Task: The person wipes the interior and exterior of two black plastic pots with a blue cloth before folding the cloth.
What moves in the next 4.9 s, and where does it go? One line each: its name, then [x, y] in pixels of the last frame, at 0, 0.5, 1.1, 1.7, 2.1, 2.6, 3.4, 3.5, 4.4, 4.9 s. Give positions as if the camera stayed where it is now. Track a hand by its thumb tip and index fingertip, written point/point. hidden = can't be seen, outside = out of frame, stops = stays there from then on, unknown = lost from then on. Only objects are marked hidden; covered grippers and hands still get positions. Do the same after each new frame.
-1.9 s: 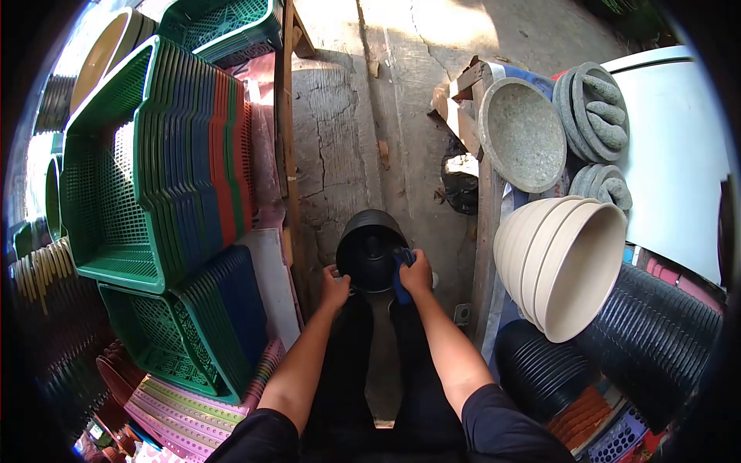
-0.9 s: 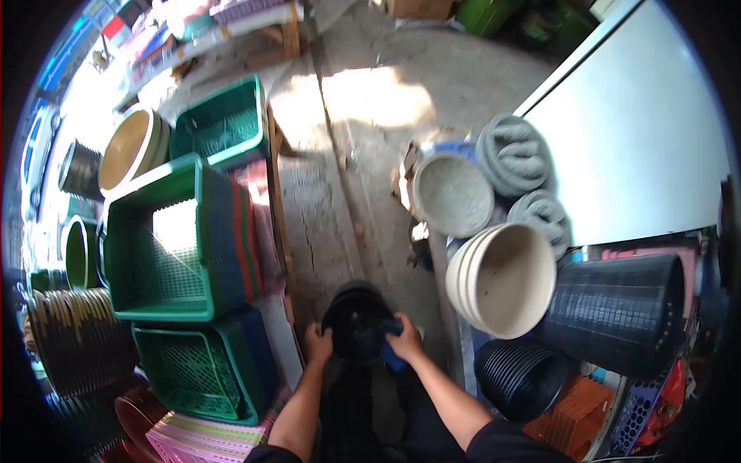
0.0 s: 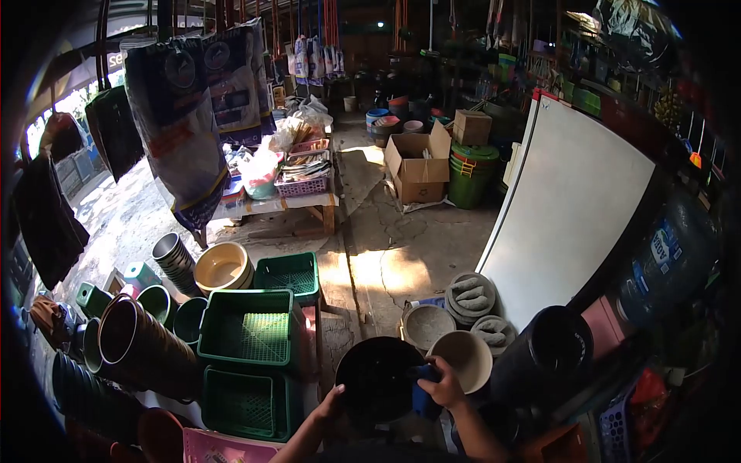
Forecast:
black plastic pot: [379, 380] [372, 357] [403, 348] [399, 351] [397, 360] [378, 362] [362, 351] [360, 352] [366, 365] [399, 376]
blue cloth: [424, 390] [453, 367] hidden hidden hidden [384, 354] [387, 356] [373, 387] [426, 352] [428, 361]
left hand: [344, 386]/[362, 385] [339, 375]/[348, 360] [377, 377]/[359, 336] [370, 376]/[354, 331] [371, 380]/[361, 338] [366, 387]/[346, 351] [340, 376]/[318, 340] [343, 379]/[312, 346] [339, 386]/[327, 365] [392, 412]/[366, 377]
right hand: [419, 382]/[424, 363] [466, 358]/[454, 354] [375, 379]/[374, 371] [380, 385]/[380, 382] [405, 367]/[412, 367] [392, 363]/[370, 365] [392, 385]/[384, 355] [378, 399]/[372, 376] [421, 370]/[423, 355] [432, 379]/[442, 352]

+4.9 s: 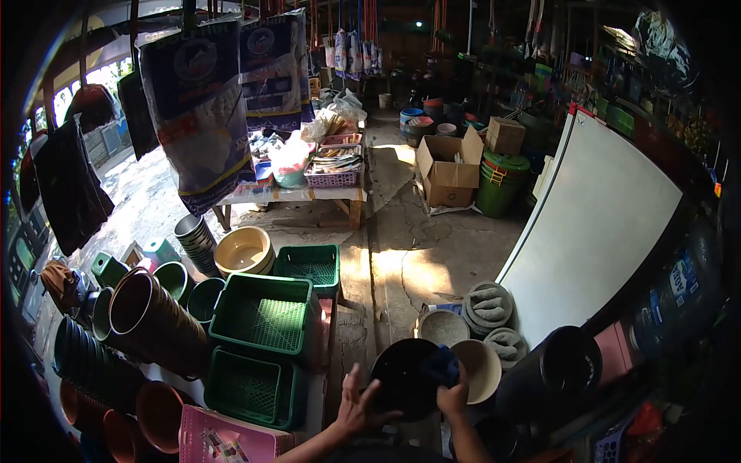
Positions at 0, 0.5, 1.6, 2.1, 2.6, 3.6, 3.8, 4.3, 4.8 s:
black plastic pot: [409, 379] [389, 374] [389, 348] [403, 385] [405, 369] [422, 371] [417, 369] [450, 403] [493, 431]
blue cloth: [440, 367] [449, 365] [435, 357] [398, 349] [447, 361] [468, 409] [459, 406] [467, 435] [509, 456]
left hand: [397, 414]/[377, 376] [395, 398]/[390, 394] [332, 343]/[373, 336] [375, 367]/[387, 369] [373, 360]/[387, 360] [420, 388]/[412, 384] [423, 418]/[422, 407] [426, 409]/[431, 389] [471, 415]/[475, 401]
right hand: [441, 385]/[455, 360] [444, 386]/[449, 361] [415, 377]/[423, 353] [403, 371]/[400, 341] [432, 381]/[457, 358] [482, 401]/[485, 389] [460, 395]/[477, 377] [469, 421]/[480, 413] [503, 454]/[517, 450]

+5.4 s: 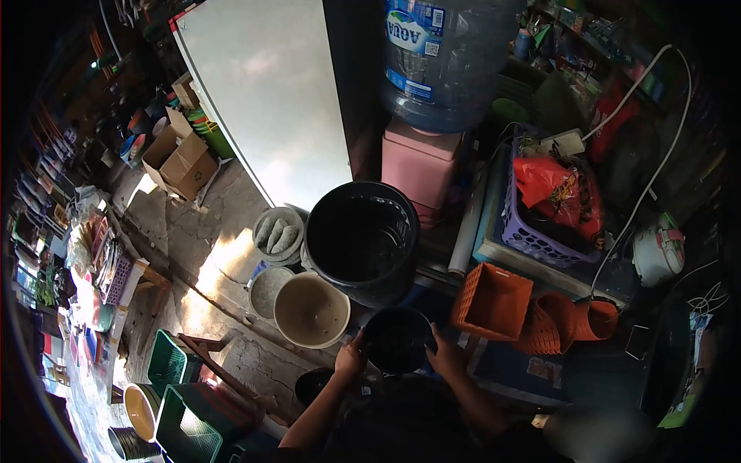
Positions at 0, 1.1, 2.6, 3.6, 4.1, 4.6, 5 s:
black plastic pot: [397, 340] [361, 377] stops
blue cloth: [432, 343] [271, 390] [248, 421] [237, 419] [217, 437] [221, 434] [207, 417]
left hand: [369, 346]/[361, 329] [287, 411]/[269, 396] [252, 431]/[246, 412] [251, 432]/[238, 410] [225, 440]/[208, 412] [229, 428]/[205, 421] [235, 417]/[220, 415]
right hand: [426, 349]/[435, 324] [281, 403]/[276, 398] [264, 437]/[247, 428] [242, 437]/[232, 431] [218, 441]/[201, 434] [185, 430]/[175, 424] [162, 420]/[148, 415]

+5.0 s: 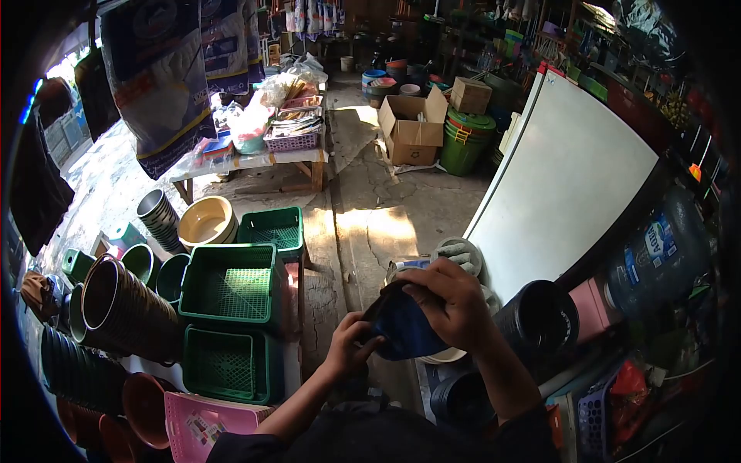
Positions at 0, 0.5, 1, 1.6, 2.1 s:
blue cloth: [404, 324] [419, 329] [412, 324] [406, 333] [405, 349]
left hand: [381, 340]/[370, 326] [365, 337]/[363, 335] [350, 336]/[353, 331] [332, 330]/[329, 328] [328, 342]/[357, 341]
right hand: [413, 294]/[407, 278] [456, 284]/[457, 268] [471, 278]/[475, 270] [479, 291]/[482, 284] [468, 307]/[466, 307]

